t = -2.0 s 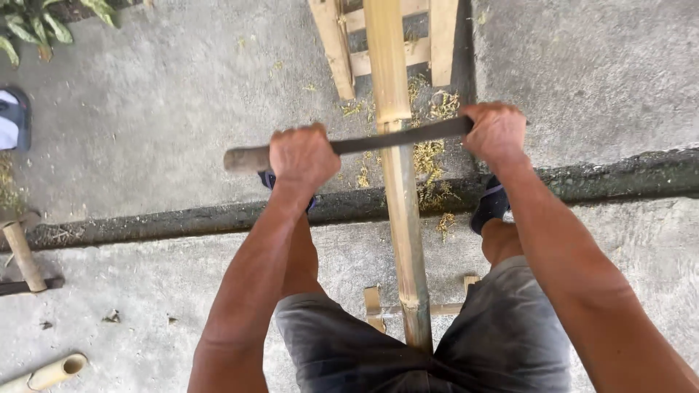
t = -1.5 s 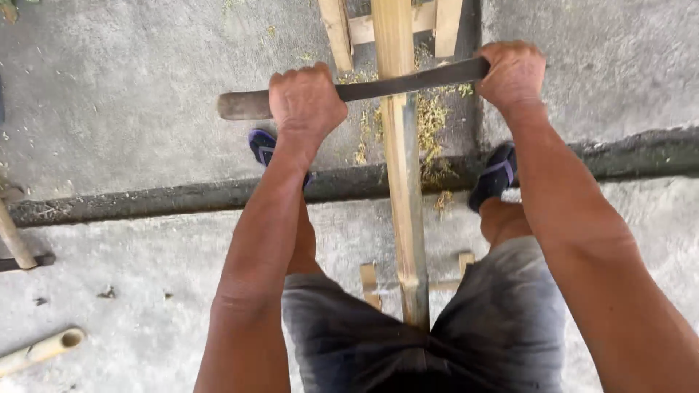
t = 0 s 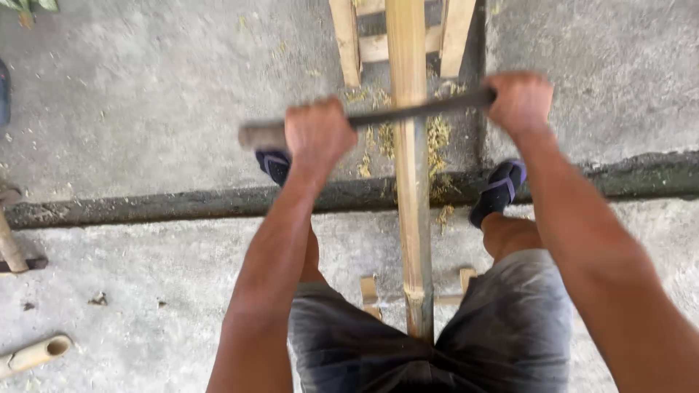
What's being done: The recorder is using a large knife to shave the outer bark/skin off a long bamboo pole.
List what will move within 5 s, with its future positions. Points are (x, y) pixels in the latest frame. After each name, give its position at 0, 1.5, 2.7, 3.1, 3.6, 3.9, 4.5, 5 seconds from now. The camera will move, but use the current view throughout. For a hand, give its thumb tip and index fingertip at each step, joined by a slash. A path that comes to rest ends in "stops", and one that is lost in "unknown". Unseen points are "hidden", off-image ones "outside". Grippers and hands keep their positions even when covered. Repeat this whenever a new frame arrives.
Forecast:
machete with wooden handle: (388, 116) (396, 122) (397, 105) (386, 85) (327, 232) (321, 264) (310, 294) (327, 299)
long shaved bamboo pole: (412, 158) (412, 158) (412, 158) (412, 158) (412, 158) (412, 158) (412, 158) (405, 177)
left hand: (342, 123)/(329, 127) (341, 129)/(327, 130) (339, 112)/(328, 116) (355, 135)/(335, 131) (366, 277)/(364, 283) (364, 304)/(369, 314) (345, 328)/(355, 338) (366, 335)/(366, 339)
right hand: (490, 88)/(486, 82) (496, 95)/(493, 102) (506, 88)/(509, 100) (495, 15)/outside (394, 243)/(397, 205) (400, 171)/(397, 132) (399, 222)/(398, 183) (393, 307)/(432, 266)

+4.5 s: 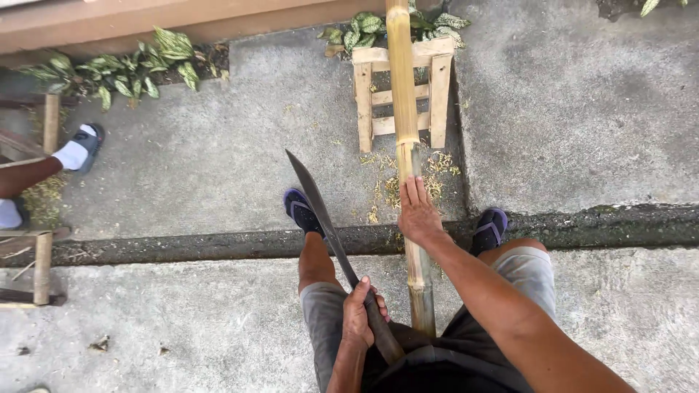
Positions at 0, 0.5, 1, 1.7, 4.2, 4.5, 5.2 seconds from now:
machete with wooden handle: (340, 251) (354, 245) (367, 243) (377, 227) (378, 120) (380, 122) (386, 158)
long shaved bamboo pole: (408, 158) (408, 167) (415, 170) (421, 174) (412, 199) stops
left hand: (365, 277)/(373, 292) (382, 276)/(382, 286) (397, 275)/(398, 279) (404, 260)/(402, 263) (374, 125)/(354, 138) (375, 127)/(354, 137) (376, 162)/(355, 174)
right hand: (406, 211)/(405, 181) (403, 280)/(433, 247) (406, 285)/(427, 266) (413, 278)/(425, 258) (434, 109)/(447, 107) (434, 110)/(445, 109) (441, 154)/(461, 146)

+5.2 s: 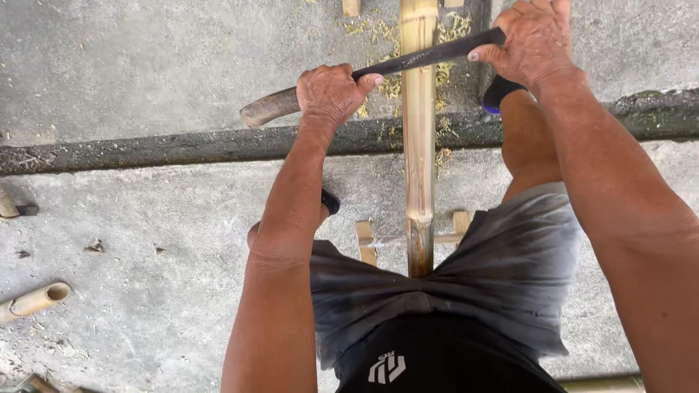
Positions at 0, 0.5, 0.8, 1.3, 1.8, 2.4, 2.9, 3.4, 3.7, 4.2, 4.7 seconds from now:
machete with wooden handle: (393, 66) (398, 118) (399, 156) (402, 204) (398, 153) (388, 21) (393, 14) (399, 43) (399, 80) (398, 149) (395, 202)
left hand: (381, 76)/(349, 89) (386, 131)/(352, 138) (389, 172)/(356, 175) (392, 214)/(361, 216) (383, 161)/(359, 176) (376, 33)/(348, 50) (379, 29)/(351, 44) (386, 55)/(357, 69) (386, 89)/(361, 100) (386, 159)/(361, 164) (387, 209)/(364, 212)
right hand: (473, 59)/(502, 45) (468, 113)/(497, 99) (464, 153)/(495, 138) (466, 201)/(489, 184) (460, 146)/(484, 137) (461, 11)/outside (469, 2)/outside (478, 38)/(501, 31) (472, 75)/(496, 62) (460, 147)/(481, 135) (455, 202)/(479, 193)

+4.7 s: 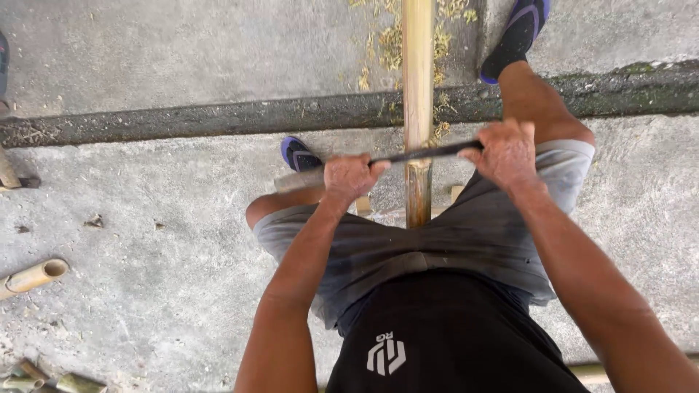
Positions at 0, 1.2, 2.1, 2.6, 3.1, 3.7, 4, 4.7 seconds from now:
machete with wooden handle: (398, 157) outside (398, 148) (393, 27) (390, 24) (393, 123) (392, 165) (386, 131)
left hand: (390, 163)/(366, 170) (380, 1)/(352, 16) (384, 155)/(360, 163) (374, 42)/(348, 66) (375, 35)/(349, 50) (380, 131)/(356, 141) (382, 173)/(358, 177) (374, 143)/(349, 152)

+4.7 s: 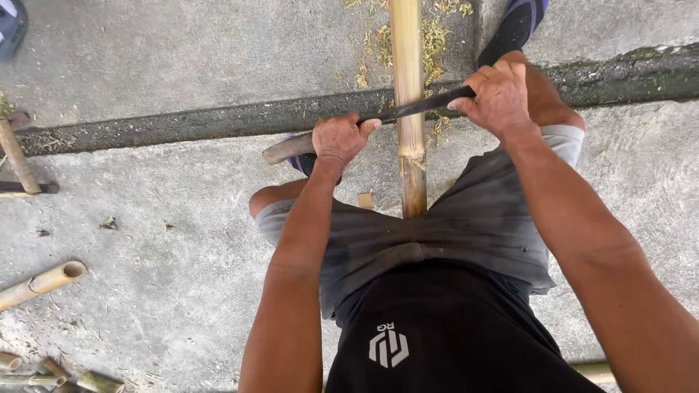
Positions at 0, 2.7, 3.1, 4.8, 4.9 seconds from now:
machete with wooden handle: (391, 114) outside (389, 42) (387, 34) (388, 48)
left hand: (379, 126)/(354, 138) outside/(344, 10) (382, 48)/(353, 63) (379, 43)/(351, 60) (382, 58)/(354, 73)

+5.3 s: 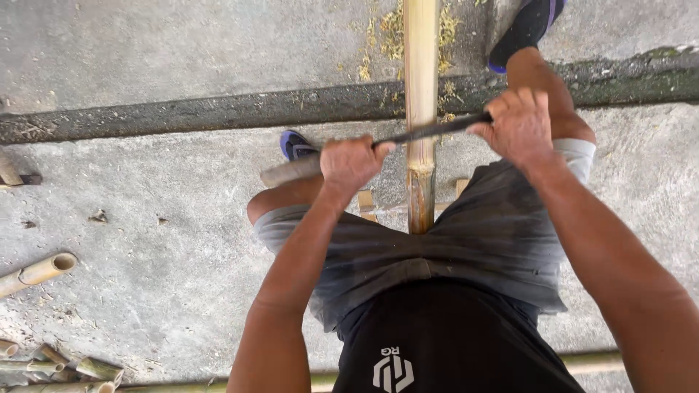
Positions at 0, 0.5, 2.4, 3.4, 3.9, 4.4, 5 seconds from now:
machete with wooden handle: (399, 139) (388, 56) (395, 49) (400, 143) (401, 158) (398, 129) (404, 144)
left hand: (393, 142)/(364, 157) (381, 67)/(350, 84) (385, 57)/(356, 78) (393, 153)/(368, 163) (394, 162)/(369, 173) (395, 151)/(368, 157) (398, 162)/(373, 172)

